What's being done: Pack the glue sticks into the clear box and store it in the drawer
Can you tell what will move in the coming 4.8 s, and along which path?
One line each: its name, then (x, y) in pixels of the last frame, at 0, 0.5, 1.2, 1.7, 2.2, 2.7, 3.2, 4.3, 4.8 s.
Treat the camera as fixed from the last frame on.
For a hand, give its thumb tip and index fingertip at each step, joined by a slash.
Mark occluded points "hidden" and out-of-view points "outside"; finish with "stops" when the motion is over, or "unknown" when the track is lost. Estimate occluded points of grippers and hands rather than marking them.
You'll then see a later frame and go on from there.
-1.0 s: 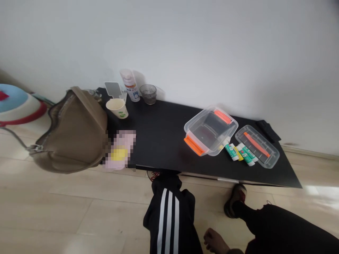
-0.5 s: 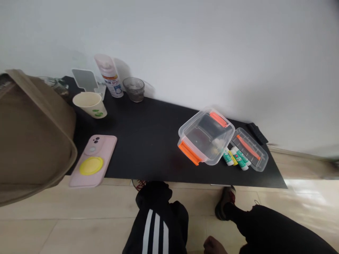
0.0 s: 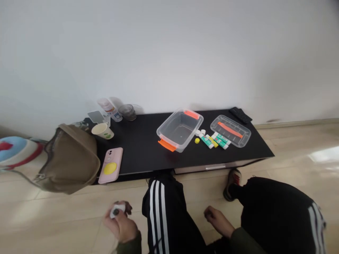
white glue stick cap: (118, 210) (200, 149) (199, 147) (199, 147) (199, 147) (199, 147) (199, 147) (201, 143) (203, 136)
left hand: (123, 202)/(125, 198) (224, 157)/(219, 148) (214, 144)/(203, 123) (197, 137)/(188, 127) (192, 144)/(185, 131) (200, 138)/(204, 170) (192, 127)/(198, 148) (204, 146)/(202, 142) (202, 133)/(202, 134)
right hand: (207, 217)/(205, 217) (237, 191)/(229, 187) (255, 138)/(248, 121) (230, 137)/(227, 144) (218, 153)/(212, 154) (272, 167)/(252, 183) (228, 129)/(228, 148) (221, 146)/(222, 145) (220, 145)/(220, 143)

